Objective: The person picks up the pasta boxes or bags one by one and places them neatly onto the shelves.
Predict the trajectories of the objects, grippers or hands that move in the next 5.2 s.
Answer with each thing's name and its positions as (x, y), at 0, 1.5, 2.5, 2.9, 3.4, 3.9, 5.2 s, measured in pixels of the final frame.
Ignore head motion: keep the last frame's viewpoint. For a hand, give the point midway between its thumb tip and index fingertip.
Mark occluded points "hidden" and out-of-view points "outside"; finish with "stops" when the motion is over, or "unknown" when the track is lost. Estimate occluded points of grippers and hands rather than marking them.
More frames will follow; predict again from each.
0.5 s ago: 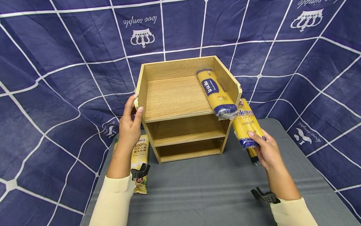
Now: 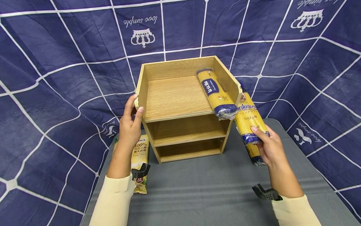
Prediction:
yellow and blue Ankara spaghetti bag: (248, 116) (254, 93) (254, 83) (247, 85) (238, 92) (225, 98) (208, 105)
right hand: (254, 126) (264, 107) (268, 97) (261, 100) (253, 106) (241, 110) (224, 110)

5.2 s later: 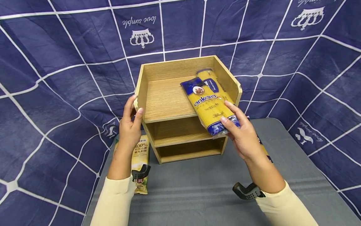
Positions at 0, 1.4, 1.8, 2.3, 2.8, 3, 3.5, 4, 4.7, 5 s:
yellow and blue Ankara spaghetti bag: (207, 105) (200, 104) (200, 104) (199, 103) (196, 100) (196, 98) stops
right hand: (223, 110) (210, 118) (211, 123) (202, 124) (199, 118) (198, 115) (197, 111) (197, 112) (209, 118) (214, 122)

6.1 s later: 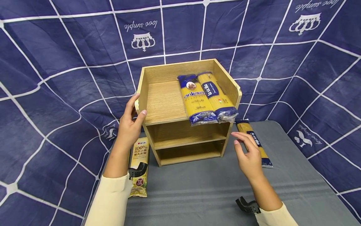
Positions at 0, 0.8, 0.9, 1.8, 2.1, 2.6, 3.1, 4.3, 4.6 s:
right hand: (234, 139) (246, 146) (248, 147) (260, 155) (261, 156) (262, 157) (260, 159) stops

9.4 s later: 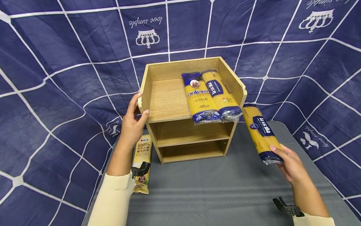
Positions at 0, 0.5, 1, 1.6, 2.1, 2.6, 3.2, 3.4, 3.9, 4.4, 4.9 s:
La Sicilia spaghetti bag with navy label: hidden hidden (262, 118) (265, 110) (263, 104) (263, 96) (258, 92) (251, 93) (235, 99) (224, 103) (212, 109)

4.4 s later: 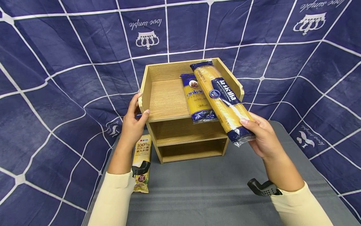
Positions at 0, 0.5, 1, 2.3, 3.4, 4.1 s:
La Sicilia spaghetti bag with navy label: (222, 102) (211, 107) (202, 110) (190, 113) (179, 110) (179, 110)
right hand: (238, 118) (225, 123) (214, 124) (194, 119) (185, 123) (179, 133)

